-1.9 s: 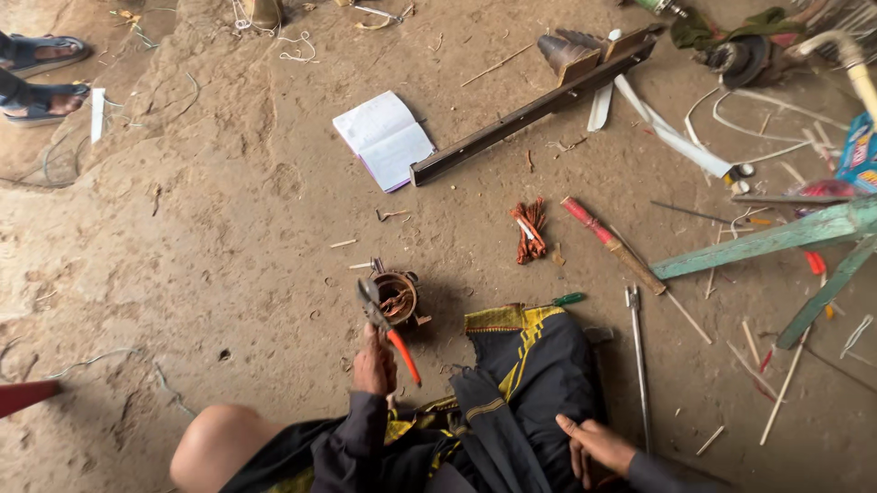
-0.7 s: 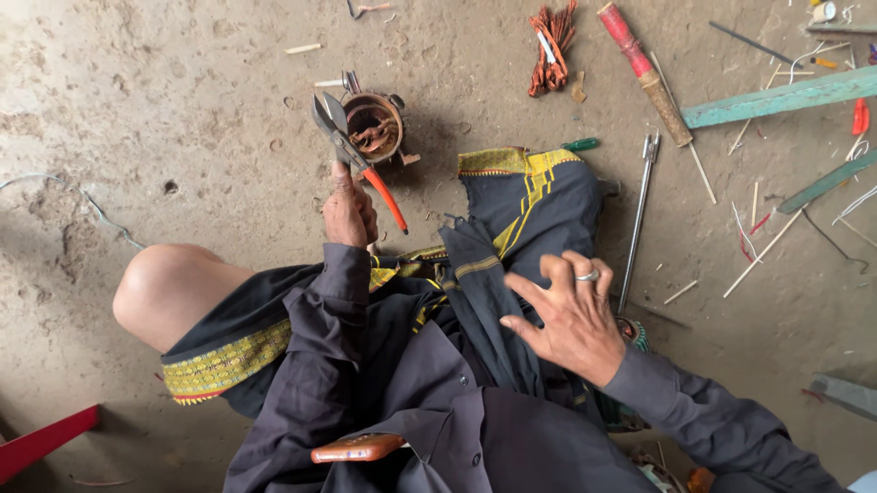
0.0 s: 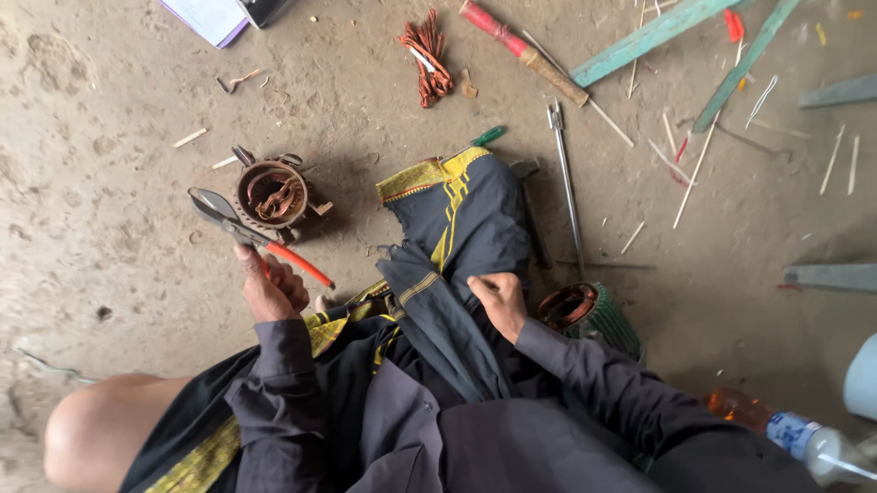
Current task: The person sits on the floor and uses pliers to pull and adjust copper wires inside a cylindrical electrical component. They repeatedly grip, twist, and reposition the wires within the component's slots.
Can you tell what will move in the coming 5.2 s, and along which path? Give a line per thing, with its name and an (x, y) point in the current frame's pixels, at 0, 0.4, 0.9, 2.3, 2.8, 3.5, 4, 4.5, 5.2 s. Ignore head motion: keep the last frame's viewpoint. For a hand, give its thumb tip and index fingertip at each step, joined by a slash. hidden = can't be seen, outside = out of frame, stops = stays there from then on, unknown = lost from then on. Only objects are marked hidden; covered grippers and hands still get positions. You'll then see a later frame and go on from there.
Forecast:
orange-handled cutting pliers: (247, 236) (252, 231) (264, 232) (294, 218) (269, 217) (290, 207) (307, 214) (302, 202) (307, 199)
left hand: (235, 253)/(267, 288) (244, 249)/(274, 284) (244, 243)/(272, 274) (299, 246)/(294, 247) (252, 234)/(291, 264) (276, 224)/(307, 255) (308, 224)/(344, 236) (316, 211)/(353, 216) (315, 201)/(353, 193)
right hand: (472, 278)/(490, 300) (473, 299)/(495, 296) (399, 285)/(399, 259) (385, 249)/(374, 234) (334, 300)/(317, 239) (329, 284)/(325, 237) (325, 236)/(322, 242) (307, 233)/(309, 234) (316, 241)/(316, 232)

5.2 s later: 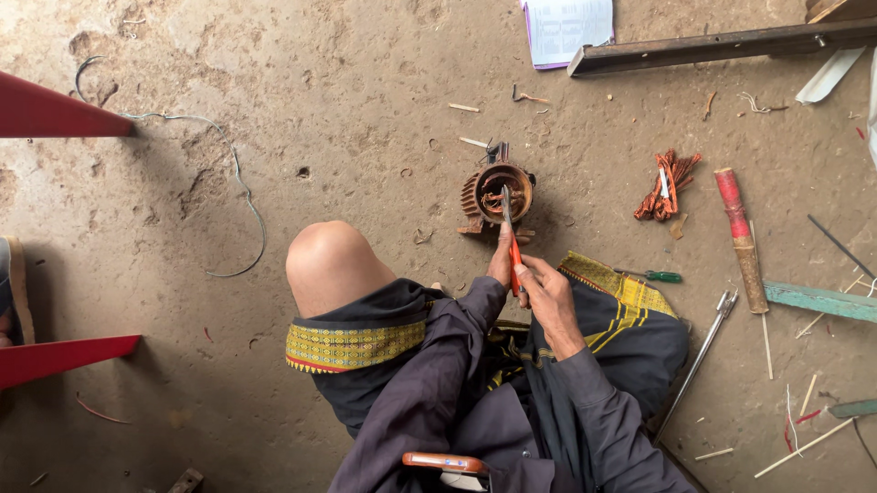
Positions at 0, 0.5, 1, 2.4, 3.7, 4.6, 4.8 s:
orange-handled cutting pliers: (510, 227) (513, 227) (517, 228) (521, 226) (513, 226) (600, 323) (591, 321)
left hand: (502, 230)/(524, 243) (535, 231)/(515, 250) (541, 232)/(516, 251) (538, 241)/(522, 240) (529, 241)/(512, 239) (480, 203)/(477, 196) (477, 195)/(473, 190)
right hand: (518, 268)/(513, 259) (517, 286)/(523, 264) (522, 267)/(511, 266) (525, 256)/(515, 267) (516, 256)/(509, 273) (587, 345)/(575, 366) (578, 348)/(567, 367)

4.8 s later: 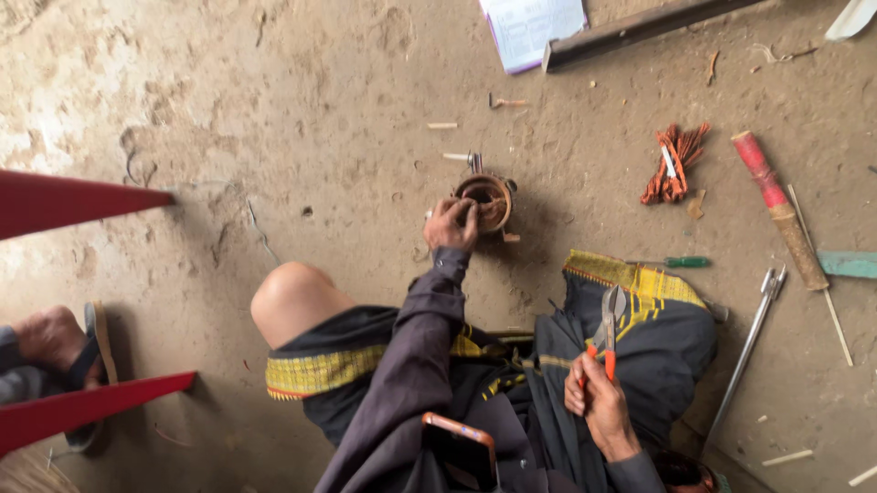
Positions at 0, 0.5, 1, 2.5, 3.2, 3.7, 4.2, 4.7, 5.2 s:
orange-handled cutting pliers: (606, 330) (593, 328) (592, 324) (593, 333) (542, 287) (572, 320) (571, 320) (572, 318) (528, 301)
left hand: (474, 209)/(470, 204) (464, 208)/(443, 195) (478, 241)/(466, 227) (607, 257)/(599, 235) (467, 211)/(469, 205) (474, 204)/(471, 205) (474, 205)/(463, 186) (485, 190)/(487, 173) (461, 209)/(458, 198)
right hand: (592, 360)/(582, 381) (579, 357)/(571, 376) (580, 355)/(571, 374) (581, 359)/(572, 376) (540, 314)/(527, 312) (568, 345)/(549, 347) (567, 342)/(549, 345) (568, 341)/(552, 343) (522, 299)/(535, 282)

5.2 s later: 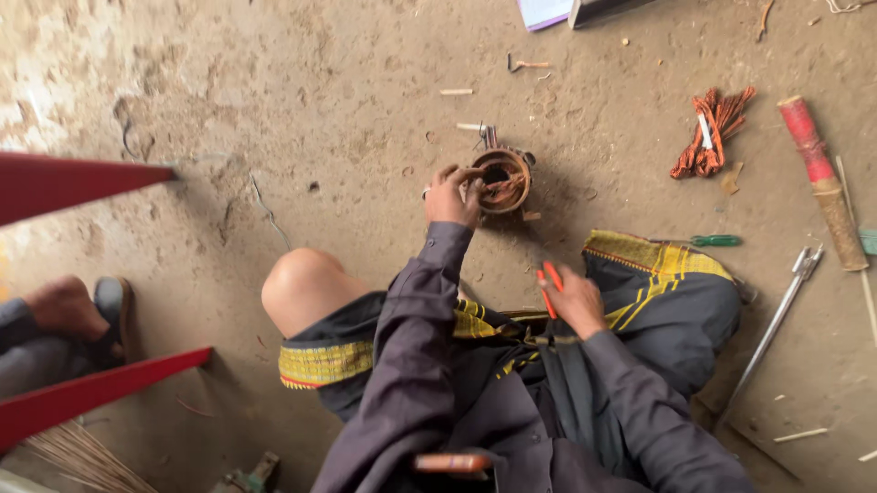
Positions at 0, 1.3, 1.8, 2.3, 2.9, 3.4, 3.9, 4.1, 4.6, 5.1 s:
orange-handled cutting pliers: (548, 278) (525, 256) (525, 256) (525, 256) (538, 268) (539, 275) (577, 247) (551, 256) (541, 260) (521, 233)
left hand: (478, 179)/(475, 167) (508, 203)/(489, 170) (493, 199)/(492, 181) (487, 193)/(487, 179) (508, 268)/(501, 254) (533, 286)/(520, 273) (550, 265)/(551, 258) (530, 261)/(546, 270) (516, 255)/(517, 287) (505, 233)/(517, 254)
right hand: (542, 276)/(556, 257) (510, 197)/(506, 178) (506, 187)/(505, 178) (504, 179)/(504, 176) (543, 271)/(555, 264) (530, 273)/(544, 274) (569, 275)/(564, 273) (550, 276)/(549, 285) (541, 279)/(546, 295) (537, 240)/(531, 255)

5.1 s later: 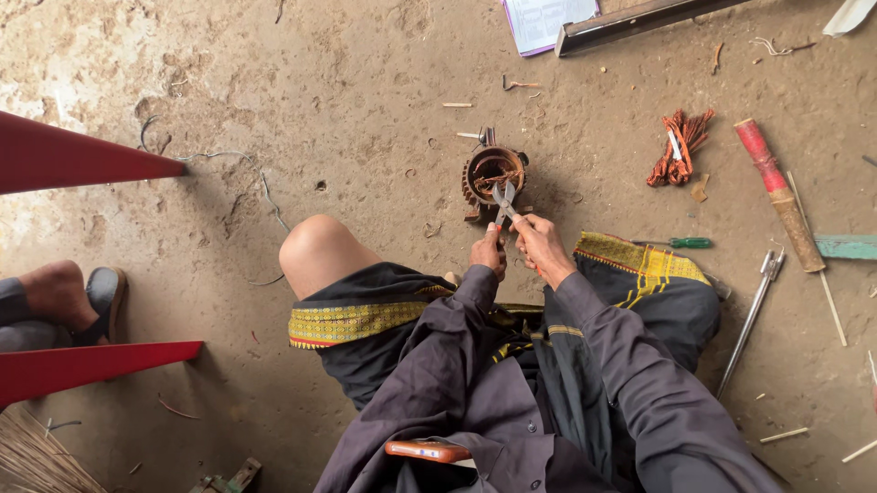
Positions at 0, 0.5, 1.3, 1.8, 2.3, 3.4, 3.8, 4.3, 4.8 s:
orange-handled cutting pliers: (504, 214) (505, 213) (511, 196) (507, 201) (507, 204) (518, 205) (515, 197) (516, 201) (519, 204)
left hand: (489, 224)/(500, 243) (489, 220)/(501, 242) (500, 207)/(512, 220) (500, 208)/(513, 228) (501, 206)/(524, 209) (527, 202)/(539, 221) (529, 207)/(537, 222) (536, 214)/(540, 228) (539, 219)/(545, 225)
right hand: (518, 217)/(513, 232) (509, 213)/(513, 225) (525, 190)/(529, 207) (509, 199)/(520, 207) (509, 212)/(517, 215) (527, 229)/(519, 238) (528, 222)/(523, 234) (526, 228)/(520, 249) (527, 231)/(534, 252)

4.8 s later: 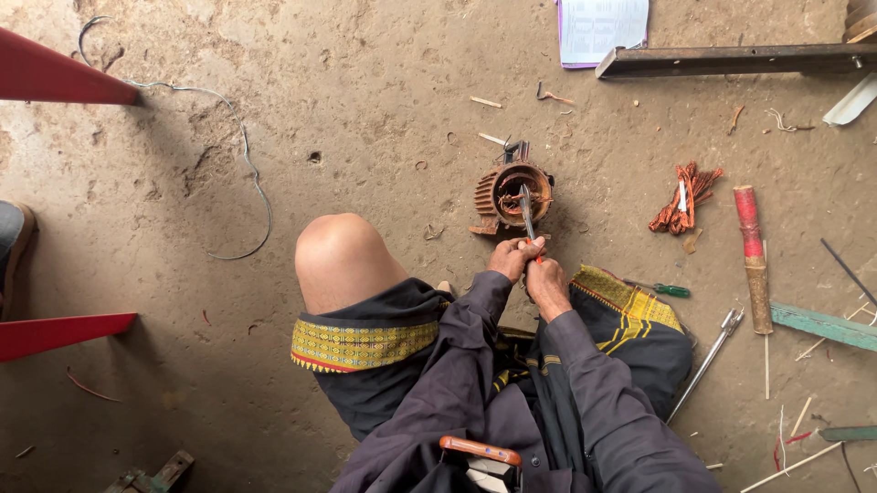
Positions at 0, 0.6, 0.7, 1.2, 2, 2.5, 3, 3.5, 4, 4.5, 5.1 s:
orange-handled cutting pliers: (529, 226) (527, 226) (526, 226) (597, 306) (617, 345) (617, 350) (585, 334) (570, 327) (580, 332) stops
left hand: (539, 242)/(541, 247) (537, 241)/(536, 247) (535, 243)/(531, 248) (513, 209)/(508, 190) (485, 211)/(482, 204) (555, 246)/(545, 220) (554, 277)/(552, 266) (496, 196)/(492, 192) (494, 205)/(484, 200) (488, 178)/(482, 175) (483, 209)/(481, 204)
right hand: (530, 254)/(530, 275) (525, 252)/(522, 276) (524, 250)/(517, 272) (584, 320)/(571, 336) (607, 354)/(584, 365) (606, 358)/(583, 370) (580, 351)/(574, 353) (573, 348)/(559, 353) (579, 354)/(566, 357) stops

